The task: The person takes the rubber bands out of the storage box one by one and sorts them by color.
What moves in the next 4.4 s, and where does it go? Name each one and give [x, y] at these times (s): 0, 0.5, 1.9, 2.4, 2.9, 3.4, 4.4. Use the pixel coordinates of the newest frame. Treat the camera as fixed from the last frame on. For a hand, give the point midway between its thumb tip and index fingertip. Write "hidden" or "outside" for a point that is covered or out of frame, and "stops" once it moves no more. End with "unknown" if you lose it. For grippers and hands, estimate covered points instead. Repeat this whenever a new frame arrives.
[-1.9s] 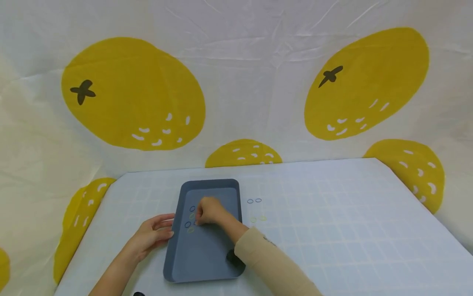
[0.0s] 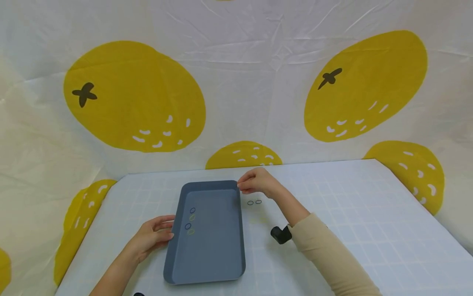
blue rubber band: [239, 188] [259, 193] [267, 202] stops
right hand: [237, 186] [259, 190] [267, 200] [262, 188] [237, 186] [212, 195] [193, 219]

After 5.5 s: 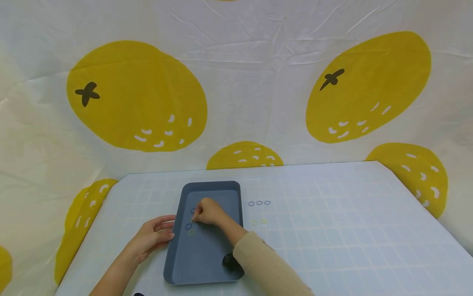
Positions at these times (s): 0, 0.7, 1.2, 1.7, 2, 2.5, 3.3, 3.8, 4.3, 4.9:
yellow rubber band: [194, 220] [200, 206] [213, 201] [232, 195] [241, 194] [254, 195] [269, 203] [272, 217] stops
right hand: [193, 223] [198, 205] [214, 202] [232, 195] [240, 193] [253, 194] [270, 203] [273, 218] [272, 222] [272, 206]

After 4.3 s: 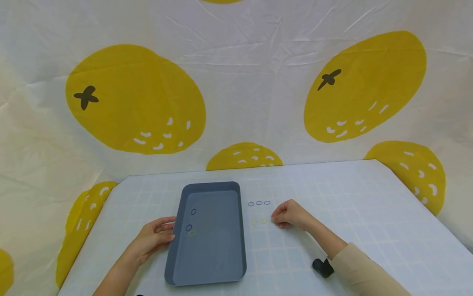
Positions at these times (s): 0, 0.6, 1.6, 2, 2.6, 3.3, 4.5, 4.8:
blue rubber band: [194, 211] [194, 211] [194, 211] [194, 211] [194, 211] [193, 213] [205, 204] [213, 200]
right hand: [272, 222] [271, 206] [224, 188] [207, 195] [193, 211] [192, 216] [204, 203] [212, 200]

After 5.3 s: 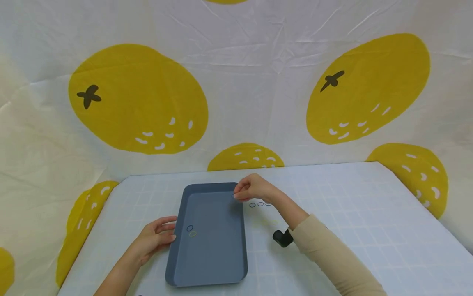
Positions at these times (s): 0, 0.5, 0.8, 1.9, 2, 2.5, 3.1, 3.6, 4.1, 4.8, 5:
blue rubber band: [234, 198] [250, 197] [260, 197] [276, 202] stops
right hand: [234, 197] [249, 196] [259, 195] [276, 203] [276, 203] [278, 200] [247, 191] [213, 201] [194, 221] [187, 229] [188, 231]

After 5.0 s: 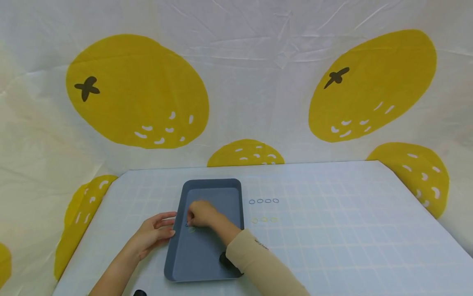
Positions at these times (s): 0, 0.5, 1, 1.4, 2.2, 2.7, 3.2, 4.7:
blue rubber band: [189, 224] [190, 219] [191, 213] [197, 206] [225, 192] [249, 188] [267, 188] [283, 199]
right hand: [188, 227] [189, 220] [188, 213] [196, 207] [224, 192] [247, 186] [267, 187] [283, 200]

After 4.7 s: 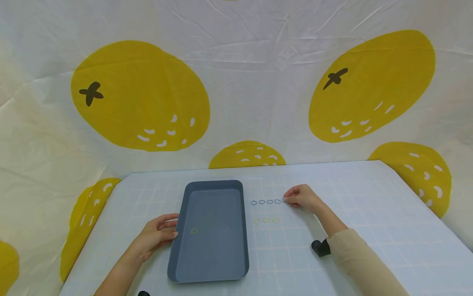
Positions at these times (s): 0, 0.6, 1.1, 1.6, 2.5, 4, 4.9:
yellow rubber band: [194, 231] [194, 231] [194, 231] [194, 231] [194, 231] [194, 226] [218, 205]
right hand: [285, 200] [287, 200] [274, 188] [241, 189] [195, 224] [193, 227] [218, 205]

